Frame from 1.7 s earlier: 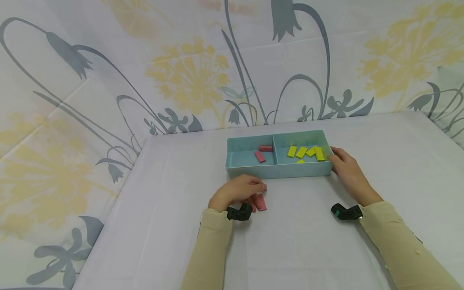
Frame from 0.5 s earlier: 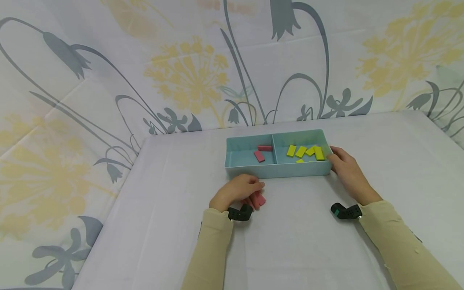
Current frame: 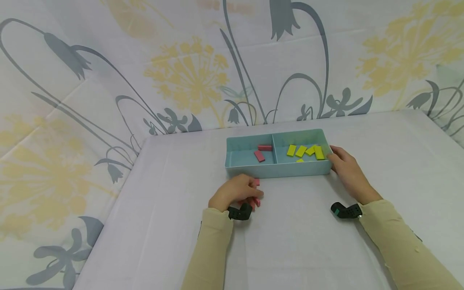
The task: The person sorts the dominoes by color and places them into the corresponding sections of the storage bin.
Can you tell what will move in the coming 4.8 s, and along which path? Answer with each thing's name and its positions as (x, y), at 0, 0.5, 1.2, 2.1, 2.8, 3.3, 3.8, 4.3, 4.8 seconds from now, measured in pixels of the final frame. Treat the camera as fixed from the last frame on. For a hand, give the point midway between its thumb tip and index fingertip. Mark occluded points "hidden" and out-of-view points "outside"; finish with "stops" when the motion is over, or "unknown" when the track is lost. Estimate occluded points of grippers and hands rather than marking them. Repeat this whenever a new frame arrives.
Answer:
pink domino: (257, 201) (255, 201) (262, 196) (266, 180) (257, 157) (254, 154) (254, 155) (251, 161) (251, 162)
left hand: (260, 195) (258, 194) (262, 191) (263, 176) (254, 160) stops

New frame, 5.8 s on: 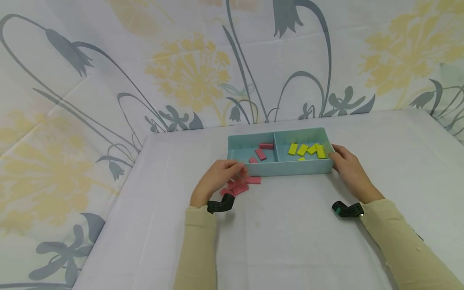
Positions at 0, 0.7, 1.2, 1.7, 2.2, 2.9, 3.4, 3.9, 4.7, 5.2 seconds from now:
pink domino: (227, 193) (227, 193) (227, 193) (227, 193) (236, 195) (235, 193) (233, 190) (231, 191) (229, 190) (230, 186)
left hand: (247, 169) (242, 175) (234, 179) (232, 181) (240, 182) (237, 181) (233, 184) (233, 183) (235, 182) (233, 178)

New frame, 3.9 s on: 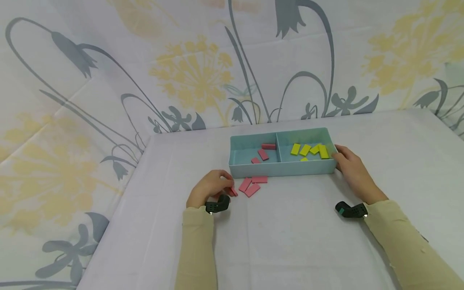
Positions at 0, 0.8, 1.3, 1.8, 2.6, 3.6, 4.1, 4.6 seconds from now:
pink domino: (233, 191) (232, 189) (232, 186) (229, 181) (232, 175) (230, 160) (236, 155) (241, 153)
left hand: (235, 183) (237, 182) (235, 178) (232, 174) (233, 169) (229, 155) (234, 154) (239, 154)

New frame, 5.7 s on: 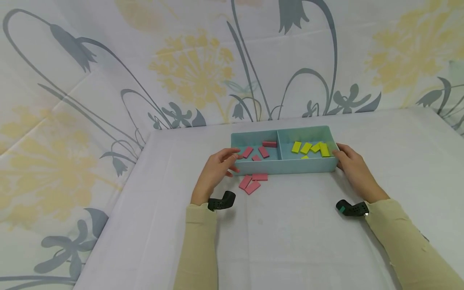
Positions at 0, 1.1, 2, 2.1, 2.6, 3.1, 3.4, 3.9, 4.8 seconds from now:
pink domino: (252, 187) (252, 187) (252, 187) (252, 187) (252, 187) (257, 189) (262, 190) (266, 190) (263, 186)
left hand: (241, 153) (243, 162) (253, 176) (254, 177) (257, 178) (260, 183) (265, 186) stops

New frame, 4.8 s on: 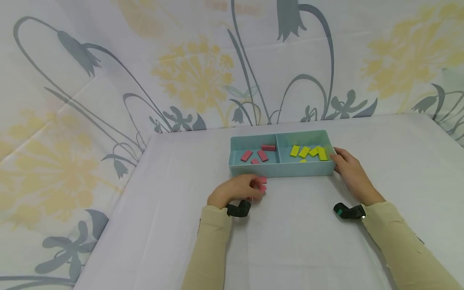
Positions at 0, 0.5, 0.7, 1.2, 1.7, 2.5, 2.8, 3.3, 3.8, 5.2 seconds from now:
pink domino: (262, 188) (258, 185) (256, 185) (252, 185) (251, 183) (252, 179) (252, 176) (248, 167) (245, 163) (242, 152)
left hand: (263, 192) (260, 190) (259, 188) (256, 183) (255, 180) (255, 180) (255, 178) (252, 170) (250, 164) (240, 153)

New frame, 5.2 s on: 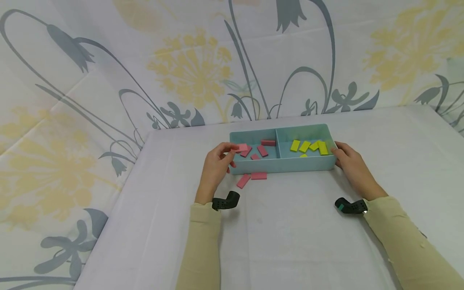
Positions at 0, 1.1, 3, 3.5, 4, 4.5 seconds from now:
left hand: (239, 150) (239, 148) (239, 149) (245, 157) (249, 164) (251, 170)

